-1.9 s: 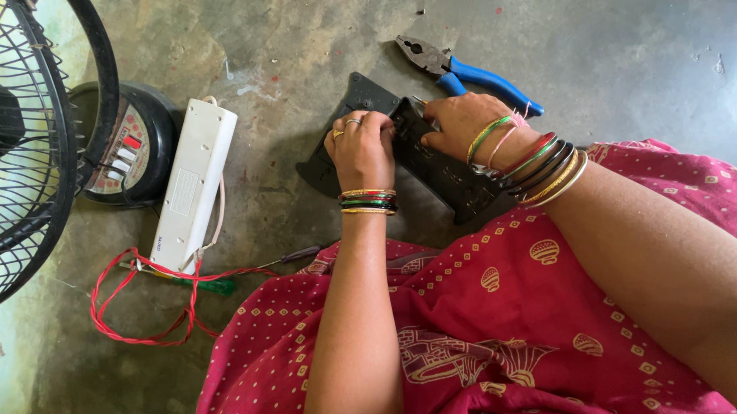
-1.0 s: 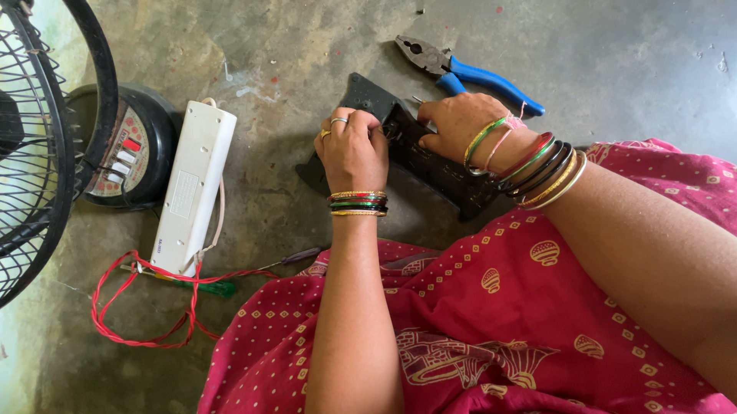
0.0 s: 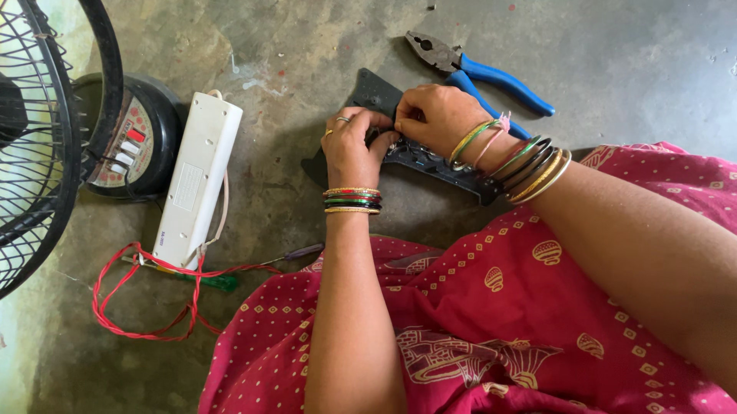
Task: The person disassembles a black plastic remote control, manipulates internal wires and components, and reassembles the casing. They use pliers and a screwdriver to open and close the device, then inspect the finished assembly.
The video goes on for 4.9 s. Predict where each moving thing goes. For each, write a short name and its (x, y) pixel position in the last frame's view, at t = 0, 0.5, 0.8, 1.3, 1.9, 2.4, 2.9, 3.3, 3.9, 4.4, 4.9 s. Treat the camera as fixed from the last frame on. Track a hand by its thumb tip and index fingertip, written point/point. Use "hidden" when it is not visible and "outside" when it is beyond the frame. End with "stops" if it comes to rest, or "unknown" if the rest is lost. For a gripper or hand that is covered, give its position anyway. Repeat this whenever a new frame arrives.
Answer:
left hand: (393, 137)/(383, 126) (386, 131)/(387, 128) (394, 143)/(388, 123) (389, 134)/(386, 130) (385, 130)/(383, 130) (390, 132)/(386, 129) (380, 126)/(383, 129) (386, 128)/(384, 128) (388, 133)/(385, 131) (383, 135)/(380, 136) (380, 132)/(376, 131)
right hand: (401, 125)/(406, 121) (400, 130)/(403, 124) (399, 130)/(404, 124) (400, 131)/(403, 125) (409, 100)/(415, 94) (401, 126)/(407, 124) (400, 124)/(405, 115) (398, 111)/(411, 116) (412, 125)/(425, 106) (425, 120)/(428, 113) (421, 119)/(424, 110)

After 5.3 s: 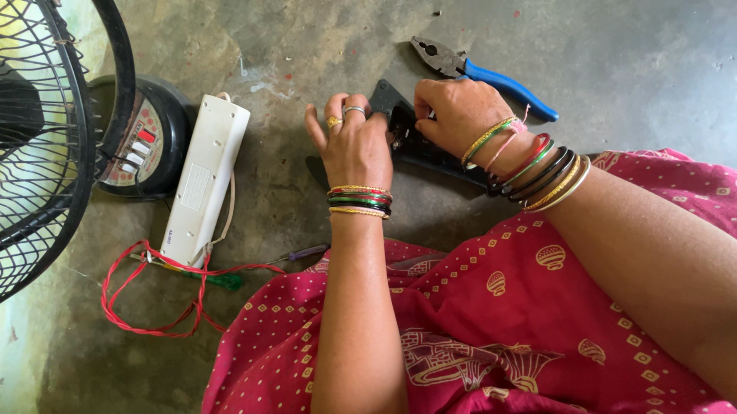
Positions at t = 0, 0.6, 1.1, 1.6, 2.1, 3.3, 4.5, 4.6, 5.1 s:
black hollow plastic casing: (442, 160) (438, 159) (436, 161) (436, 162) (440, 162) (445, 170) (365, 183) (362, 183) (350, 180)
flat black cover with label: (383, 99) (383, 99) (383, 99) (383, 99) (383, 99) (383, 99) (379, 124) (399, 115) (403, 108)
left hand: (379, 129)/(379, 132) (376, 130)/(374, 136) (386, 136)/(378, 135) (381, 135)/(380, 136) (371, 133)/(371, 135) (382, 134)/(373, 135) (334, 172)/(336, 156) (333, 167)/(336, 151) (344, 167)/(347, 154)
right hand: (422, 122)/(426, 110) (415, 131)/(420, 117) (412, 133)/(417, 120) (413, 131)/(419, 117) (417, 132)/(423, 120) (417, 132)/(423, 121) (427, 140)/(420, 140) (429, 155)/(428, 157) (410, 141)/(395, 127)

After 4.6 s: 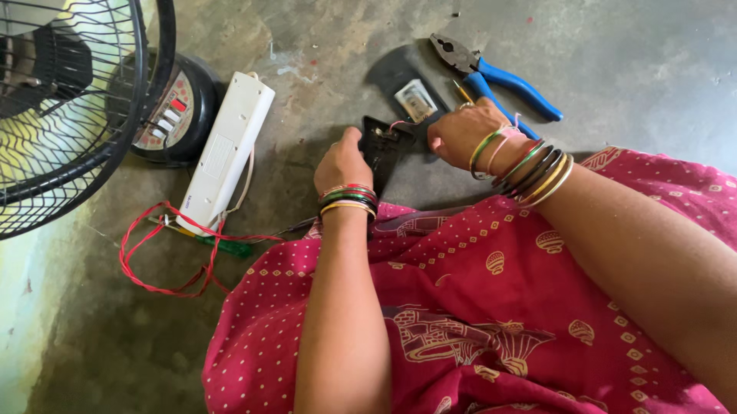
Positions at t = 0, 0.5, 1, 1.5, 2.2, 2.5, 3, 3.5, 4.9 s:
black hollow plastic casing: (378, 167) (367, 164) (365, 162) (366, 142) (320, 133) (327, 112) (344, 107) (345, 121) (352, 112)
left hand: (353, 148)/(357, 135) (363, 150)/(367, 139) (366, 149)/(370, 142) (348, 100)/(340, 88) (342, 129)/(333, 122) (358, 118)/(338, 101) (375, 122)/(358, 97) (353, 133)/(347, 127) (400, 132)/(395, 131)
right hand: (443, 146)/(442, 149) (426, 128)/(414, 115) (419, 139)/(413, 129) (412, 149)/(409, 146) (430, 119)/(417, 105) (430, 124)/(421, 115) (419, 130)/(408, 116) (426, 125)/(411, 113) (414, 140)/(413, 130)

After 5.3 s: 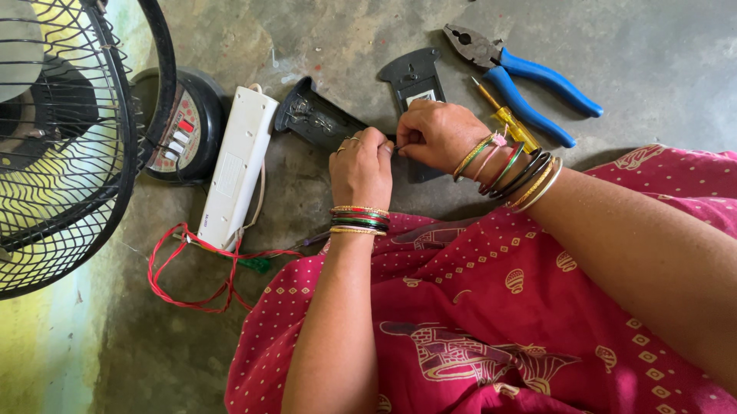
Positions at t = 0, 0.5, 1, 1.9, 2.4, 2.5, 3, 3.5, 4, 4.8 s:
black hollow plastic casing: (332, 127) (333, 126) (334, 125) (364, 97) (375, 89) (374, 89) (377, 86) (384, 82) stops
left hand: (391, 141)/(382, 146) (393, 142)/(383, 149) (361, 133)/(356, 140) (367, 136)/(343, 138) (381, 130)/(351, 130) (380, 129)/(350, 129) (385, 127)/(352, 126) (395, 126)/(361, 126) stops

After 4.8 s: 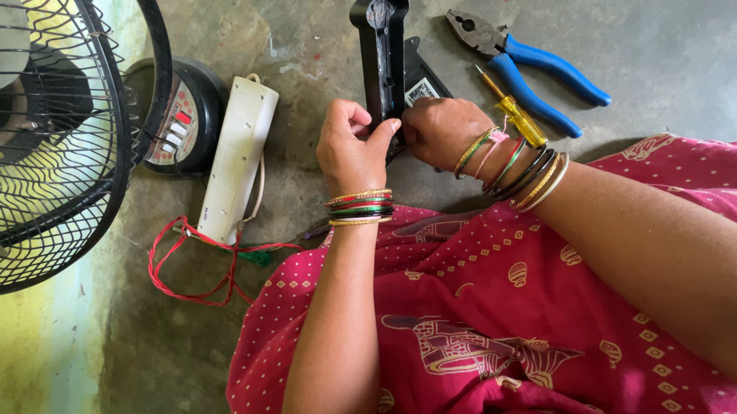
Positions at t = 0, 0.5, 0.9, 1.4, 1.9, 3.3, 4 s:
black hollow plastic casing: (383, 72) (384, 73) (380, 77) (381, 76) (383, 76) (395, 96) (401, 98)
left hand: (396, 119)/(362, 120) (397, 120)/(361, 121) (394, 120)/(359, 122) (395, 120)/(359, 122) (396, 121)/(360, 124) (396, 129)/(370, 138) (387, 130)/(373, 133)
right hand: (415, 146)/(416, 141) (412, 141)/(417, 138) (413, 137)/(416, 135) (413, 135)/(416, 128) (414, 140)/(418, 137) (403, 160)/(410, 146) (404, 162)/(412, 144)

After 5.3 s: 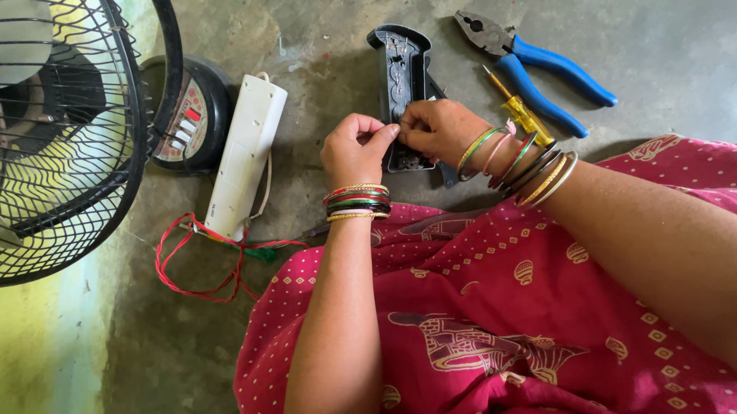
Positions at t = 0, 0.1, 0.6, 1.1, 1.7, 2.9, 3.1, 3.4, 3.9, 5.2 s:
black hollow plastic casing: (404, 95) (404, 95) (390, 101) (383, 111) (382, 111) (388, 109) (392, 106) (394, 105) (387, 112) (388, 112)
flat black cover with label: (435, 95) (435, 95) (435, 95) (435, 95) (435, 95) (435, 95) (427, 83) (432, 82) (421, 87) (416, 88)
left hand: (393, 126)/(379, 130) (393, 127)/(379, 131) (386, 138)/(378, 133) (405, 156)/(399, 152) (404, 155)/(400, 155) (404, 157)/(399, 157) (397, 156)/(394, 155) (401, 155)/(398, 155) (414, 153)/(406, 154) (413, 152)/(406, 156)
right hand: (404, 138)/(410, 139) (401, 136)/(407, 140) (405, 149)/(405, 139) (409, 149)/(411, 141) (412, 154)/(412, 149) (431, 132)/(413, 132) (436, 117)/(427, 113) (430, 133)/(420, 132) stops

